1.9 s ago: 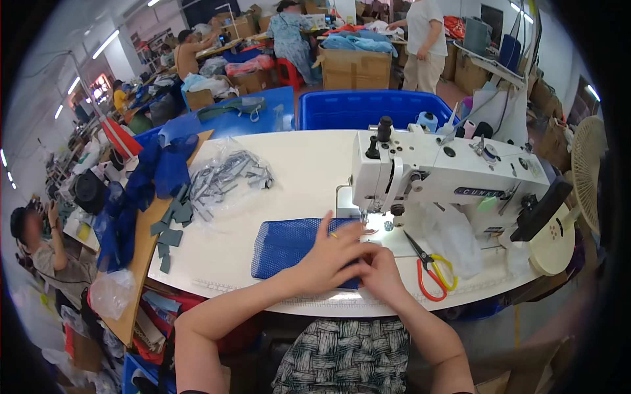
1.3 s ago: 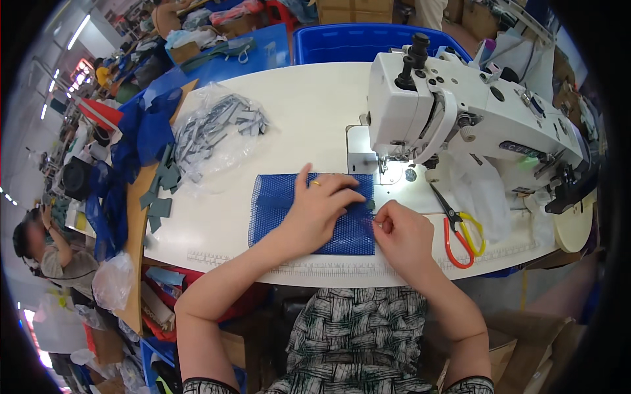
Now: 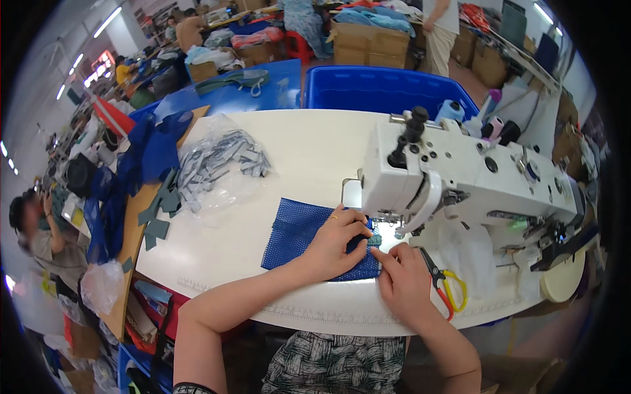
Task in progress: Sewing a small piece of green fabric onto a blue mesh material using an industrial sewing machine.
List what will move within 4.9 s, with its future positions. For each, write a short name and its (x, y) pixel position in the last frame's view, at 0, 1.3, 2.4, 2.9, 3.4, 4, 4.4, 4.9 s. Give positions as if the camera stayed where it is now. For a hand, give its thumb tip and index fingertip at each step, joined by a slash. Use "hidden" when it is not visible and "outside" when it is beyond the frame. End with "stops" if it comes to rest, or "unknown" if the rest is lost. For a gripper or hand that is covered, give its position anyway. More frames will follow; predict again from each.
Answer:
green fabric strip: (156, 231) (145, 223) (363, 281) (366, 261) (354, 239) (355, 250) (361, 258) (367, 260)
left hand: (364, 242)/(365, 236) (163, 224)/(159, 206) (376, 257)/(367, 265) (362, 235)/(361, 233) (339, 209)/(333, 201) (351, 223)/(355, 212) (350, 242)/(360, 234) (354, 280)/(341, 270)
right hand: (383, 273)/(374, 253) (400, 266)/(392, 254) (379, 266)/(377, 262) (400, 258)/(395, 256) (375, 282)/(375, 274) (379, 281)/(379, 278) (385, 276)/(384, 275) (395, 269)/(390, 267)

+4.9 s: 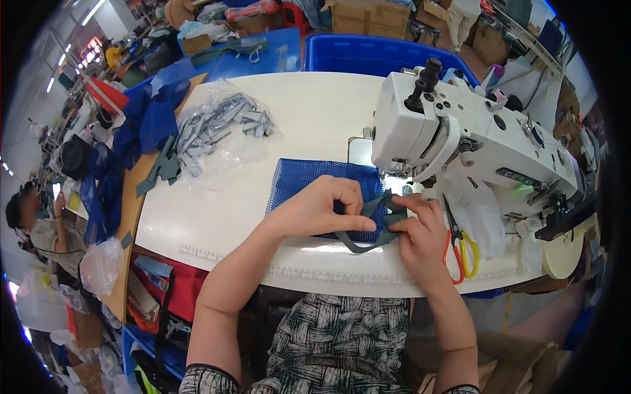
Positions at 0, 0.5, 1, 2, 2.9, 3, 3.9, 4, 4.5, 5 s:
blue mesh pouch: (324, 197) (324, 197) (324, 197) (329, 201) (323, 196) (321, 193) (316, 199) (317, 199) (313, 200) (303, 223)
green fabric strip: (375, 219) (357, 205) (352, 215) (351, 225) (358, 233) (358, 232) (358, 222) (359, 222) (354, 222) (352, 223)
left hand: (362, 239)/(348, 229) (341, 185)/(355, 170) (362, 196)/(360, 187) (339, 225)/(340, 215) (366, 210)/(369, 209) (368, 207)/(373, 207) (365, 197)/(366, 185) (366, 197)/(366, 184) (368, 198)/(364, 184) (349, 196)/(353, 190)
right hand: (402, 231)/(398, 227) (393, 254)/(384, 257) (364, 255)/(370, 226) (390, 231)/(387, 223) (367, 256)/(370, 233) (365, 258)/(365, 240) (378, 240)/(373, 221) (378, 241)/(372, 222) (373, 246)/(372, 233) (380, 241)/(374, 229)

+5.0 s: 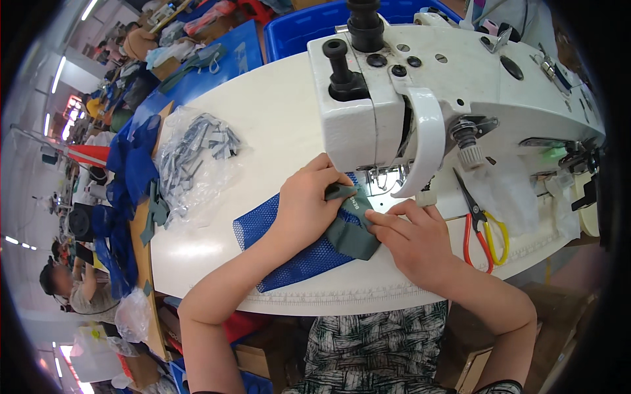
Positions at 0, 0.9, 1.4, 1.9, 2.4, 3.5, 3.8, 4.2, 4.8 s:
blue mesh pouch: (299, 236) (300, 232) (306, 220) (308, 218) (314, 213) (309, 215) (311, 216) (310, 215) (308, 200)
green fabric strip: (351, 227) (350, 223) (356, 212) (353, 210) (362, 214) (360, 195) stops
left hand: (341, 195)/(344, 187) (354, 187)/(349, 174) (361, 174)/(358, 147) (349, 179)/(349, 153) (350, 200)/(347, 181) (361, 221)/(369, 211) (347, 232)/(368, 218) (351, 234)/(374, 221) (356, 217)/(372, 201)
right hand: (388, 240)/(377, 228) (387, 244)/(379, 230) (392, 229)/(387, 217) (391, 227)/(386, 215) (391, 222)/(390, 208) (375, 259)/(369, 247) (381, 252)/(376, 240) (382, 254)/(376, 242) (375, 245)/(374, 226)

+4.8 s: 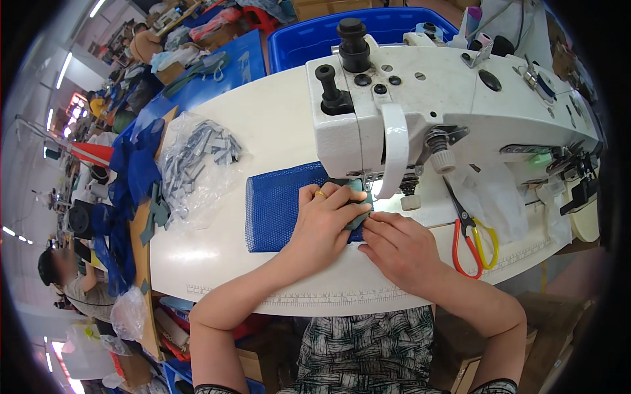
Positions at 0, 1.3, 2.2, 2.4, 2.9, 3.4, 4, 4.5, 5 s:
blue mesh pouch: (304, 206) (308, 224) (308, 207) (307, 221) (301, 216) (303, 218) (303, 218) (303, 223) (303, 213)
green fabric strip: (357, 204) (362, 211) (345, 195) (351, 197) (371, 214) (366, 221) (354, 210) (361, 220) (356, 213)
left hand: (349, 223)/(364, 209) (349, 234)/(369, 221) (328, 171)/(323, 156) (310, 178)/(308, 176) (360, 242)/(367, 201) (348, 234)/(349, 227) (353, 226)/(355, 217) (341, 236)/(368, 224) (340, 223)/(368, 211)
right hand: (366, 251)/(366, 232) (372, 263)/(367, 254) (366, 251)/(363, 228) (366, 242)/(368, 220) (360, 275)/(354, 264) (366, 268)/(358, 258) (363, 264)/(359, 253) (369, 265)/(366, 255) (372, 256)/(365, 243)

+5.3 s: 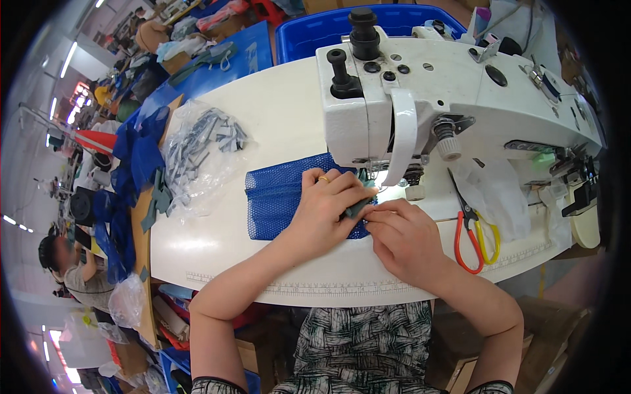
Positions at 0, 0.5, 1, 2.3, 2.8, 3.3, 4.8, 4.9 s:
green fabric strip: (358, 198) (351, 191) (354, 195) (366, 170) (360, 176) (362, 176) (356, 192) (361, 187)
left hand: (355, 209)/(371, 193) (345, 199)/(344, 194) (359, 204)/(358, 197) (361, 190)/(370, 178) (363, 180)/(366, 171) (371, 194)/(363, 190) (355, 197)/(352, 190) (359, 200)/(360, 197)
right hand: (378, 240)/(371, 225) (365, 243)/(359, 234) (364, 249)/(361, 236) (382, 231)/(387, 222) (379, 231)/(386, 224) (380, 232)/(385, 224) (375, 186)/(388, 193) (373, 189)/(384, 196)

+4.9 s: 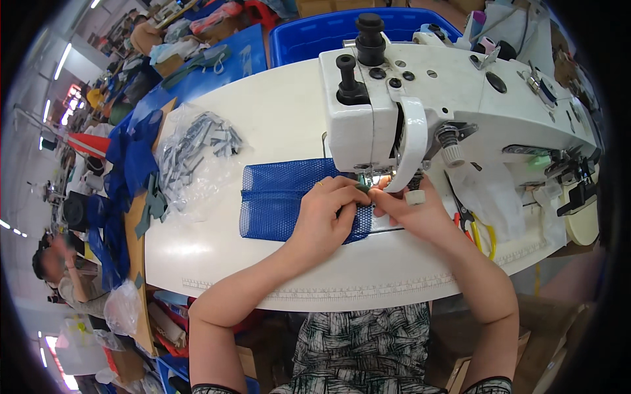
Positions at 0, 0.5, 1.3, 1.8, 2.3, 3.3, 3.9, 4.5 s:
green fabric strip: (359, 191) (346, 191) (341, 189) (342, 190) (345, 194) stops
left hand: (358, 204)/(358, 202) (360, 197)/(356, 193) (357, 193)/(352, 188) (357, 193)/(348, 181) (356, 199)/(350, 181) (362, 200)/(357, 191) stops
right hand: (371, 193)/(381, 200) (376, 200)/(378, 200) (371, 199)/(381, 207) (366, 197)/(385, 199) (371, 196)/(378, 191) (372, 196)/(381, 194) (367, 243)/(367, 225) (371, 241)/(363, 228)

